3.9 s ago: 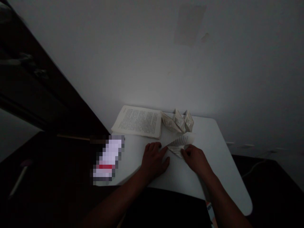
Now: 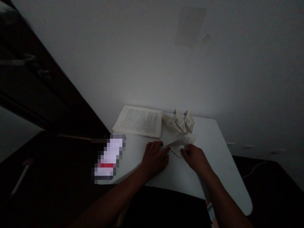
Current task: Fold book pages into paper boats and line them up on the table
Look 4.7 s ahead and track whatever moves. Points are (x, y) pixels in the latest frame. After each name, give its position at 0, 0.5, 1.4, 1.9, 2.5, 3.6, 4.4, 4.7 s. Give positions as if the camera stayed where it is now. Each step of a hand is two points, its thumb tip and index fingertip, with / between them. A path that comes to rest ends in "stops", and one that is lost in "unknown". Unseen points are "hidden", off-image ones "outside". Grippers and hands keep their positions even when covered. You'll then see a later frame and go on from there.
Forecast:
right hand: (182, 149)/(185, 155) (182, 149)/(185, 156) (182, 149)/(185, 156) (182, 149)/(185, 157) (182, 149)/(185, 157) (176, 150)/(184, 152) (176, 151)/(183, 151) (178, 153)/(183, 152)

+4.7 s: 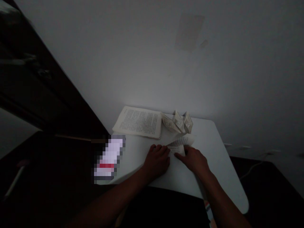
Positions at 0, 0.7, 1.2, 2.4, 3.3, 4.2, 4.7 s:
partly folded book page: (181, 146) (181, 147) (181, 148) (180, 145) (181, 147) (181, 147) (179, 155)
right hand: (177, 154)/(182, 153) (180, 158)/(186, 161) (186, 163)/(188, 163) (170, 148)/(172, 151) (179, 156)/(181, 159) (191, 165)/(193, 169) (186, 151)/(185, 143)

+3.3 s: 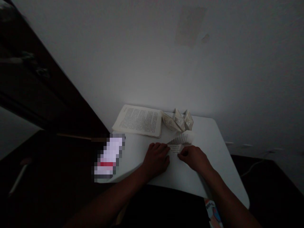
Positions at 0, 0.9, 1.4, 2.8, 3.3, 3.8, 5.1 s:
partly folded book page: (181, 145) (181, 146) (180, 154) (176, 153) stops
left hand: (169, 158)/(171, 150) (168, 158)/(172, 149) (170, 158)/(170, 154) (172, 155)/(174, 148) (171, 157)/(174, 151) (170, 157)/(173, 150) (172, 157)/(175, 146)
right hand: (179, 155)/(181, 158) (192, 164)/(193, 167) (186, 149)/(186, 141) (179, 151)/(176, 146) (178, 153)/(176, 146) (175, 154)/(176, 146) (175, 155)/(172, 150)

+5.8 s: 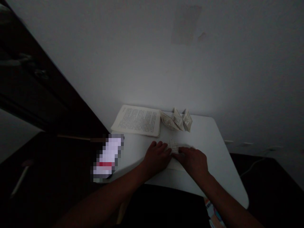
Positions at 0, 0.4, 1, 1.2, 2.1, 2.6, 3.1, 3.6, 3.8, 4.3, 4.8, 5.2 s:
partly folded book page: (173, 153) (174, 149) (176, 147) (176, 146) (172, 148) (175, 150) (173, 152) (172, 151) (173, 152) (173, 151) (173, 149) (174, 148)
left hand: (172, 156)/(171, 151) (172, 150)/(170, 148) (173, 152)/(172, 154) (173, 153)/(172, 155) (169, 158)/(166, 150) (171, 161)/(171, 150) (171, 163)/(171, 151) (171, 166)/(171, 151) (170, 166)/(170, 149) (168, 160)/(170, 148) stops
right hand: (175, 154)/(180, 152) (175, 146)/(181, 146) (179, 146)/(181, 150) (179, 147)/(180, 150) (175, 147)/(185, 151) (180, 163)/(180, 152) (179, 163)/(176, 157) (177, 164)/(174, 153) (178, 164)/(174, 151) (178, 165)/(176, 149) (178, 162)/(175, 158) (180, 159)/(177, 160)

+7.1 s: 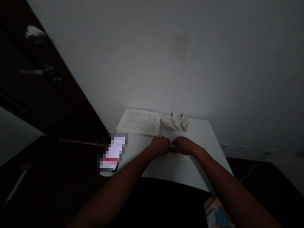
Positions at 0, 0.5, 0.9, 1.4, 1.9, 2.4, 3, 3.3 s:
left hand: (170, 149)/(166, 146) (172, 154)/(167, 143) (166, 153)/(163, 142) (157, 151)/(154, 140) (154, 144)/(154, 140) (171, 147)/(168, 147) (171, 147)/(168, 146) (172, 148)/(170, 145)
right hand: (171, 150)/(174, 150) (173, 151)/(171, 146) (172, 151)/(172, 146) (172, 151)/(175, 147) (172, 152)/(174, 147) (172, 152)/(174, 146) (185, 152)/(191, 153) (189, 153)/(195, 154)

